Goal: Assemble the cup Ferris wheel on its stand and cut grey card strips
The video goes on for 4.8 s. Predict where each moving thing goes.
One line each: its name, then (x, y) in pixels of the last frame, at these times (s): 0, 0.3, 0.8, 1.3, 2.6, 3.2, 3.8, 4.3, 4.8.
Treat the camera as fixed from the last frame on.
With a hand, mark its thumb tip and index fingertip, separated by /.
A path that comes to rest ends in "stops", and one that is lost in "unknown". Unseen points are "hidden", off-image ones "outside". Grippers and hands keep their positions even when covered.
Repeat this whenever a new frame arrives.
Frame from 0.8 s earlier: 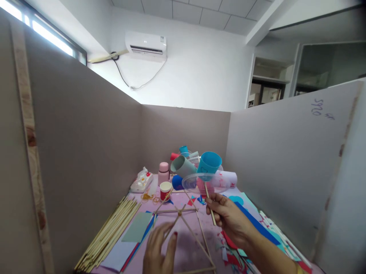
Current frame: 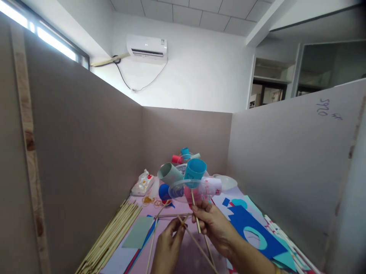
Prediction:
cup wheel with clear lid, purple cup and stick axle: (190, 186) (185, 187) (184, 183) (182, 187) (181, 195) stops
pyramid stand of wooden sticks: (183, 237) (181, 237) (179, 236) (179, 236) (182, 236) (187, 230) stops
left hand: (186, 224)/(189, 218) (185, 228)/(188, 219) (185, 229)/(187, 221) (184, 230)/(186, 221) (185, 229)/(186, 219) (185, 229)/(182, 220) (185, 227)/(183, 221) stops
right hand: (192, 206)/(193, 210) (185, 206)/(189, 211) (185, 199)/(191, 204) (183, 203)/(188, 205) (184, 207)/(185, 213) (191, 215)/(190, 221) (184, 227)/(181, 226) (183, 228)/(180, 229) (184, 228)/(180, 229)

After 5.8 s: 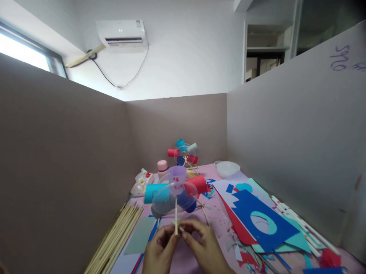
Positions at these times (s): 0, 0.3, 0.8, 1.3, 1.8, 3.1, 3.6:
left hand: (181, 232)/(182, 229) (180, 231)/(181, 229) (181, 231)/(182, 223) (184, 229)/(184, 220) (184, 229)/(184, 221) (185, 228)/(187, 218) (185, 227)/(187, 220)
right hand: (183, 232)/(178, 224) (185, 227)/(180, 213) (185, 227)/(180, 214) (187, 229)/(181, 213) stops

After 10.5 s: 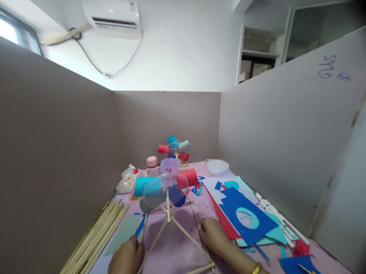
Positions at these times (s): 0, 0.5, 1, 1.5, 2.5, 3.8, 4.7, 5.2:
cup wheel with clear lid, purple cup and stick axle: (167, 186) (170, 184) (172, 181) (168, 181) (164, 184) stops
left hand: (139, 242)/(141, 252) (140, 241)/(141, 250) (140, 233)/(139, 244) (141, 236)/(140, 247) outside/(199, 269) (211, 259)/(210, 266) stops
right hand: (204, 229)/(202, 230) (205, 234)/(200, 230) (206, 230)/(199, 226) (203, 228)/(199, 227) (208, 231)/(205, 232) (216, 257)/(215, 255) (218, 251)/(214, 253) (222, 253)/(216, 251)

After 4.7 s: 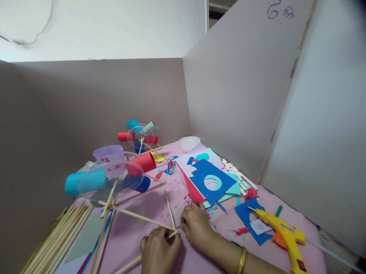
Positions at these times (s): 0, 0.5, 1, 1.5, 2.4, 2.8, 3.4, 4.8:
cup wheel with clear lid, purple cup and stick axle: (113, 179) (113, 179) (113, 179) (113, 179) (143, 142) (151, 146) (148, 152) (144, 151)
pyramid stand of wooden sticks: (130, 222) (130, 222) (130, 222) (131, 223) (154, 186) (160, 182) (157, 184) (150, 186)
left hand: (174, 235)/(175, 240) (174, 235)/(176, 238) (112, 254)/(115, 257) (97, 249)/(95, 263) (124, 203)/(122, 215) (137, 194)/(135, 204) (132, 197)/(133, 204) (116, 151)/(116, 150)
right hand: (183, 224)/(180, 226) (185, 226)/(181, 225) (170, 212)/(173, 215) (172, 213)/(169, 215) (179, 181)/(184, 187) unknown

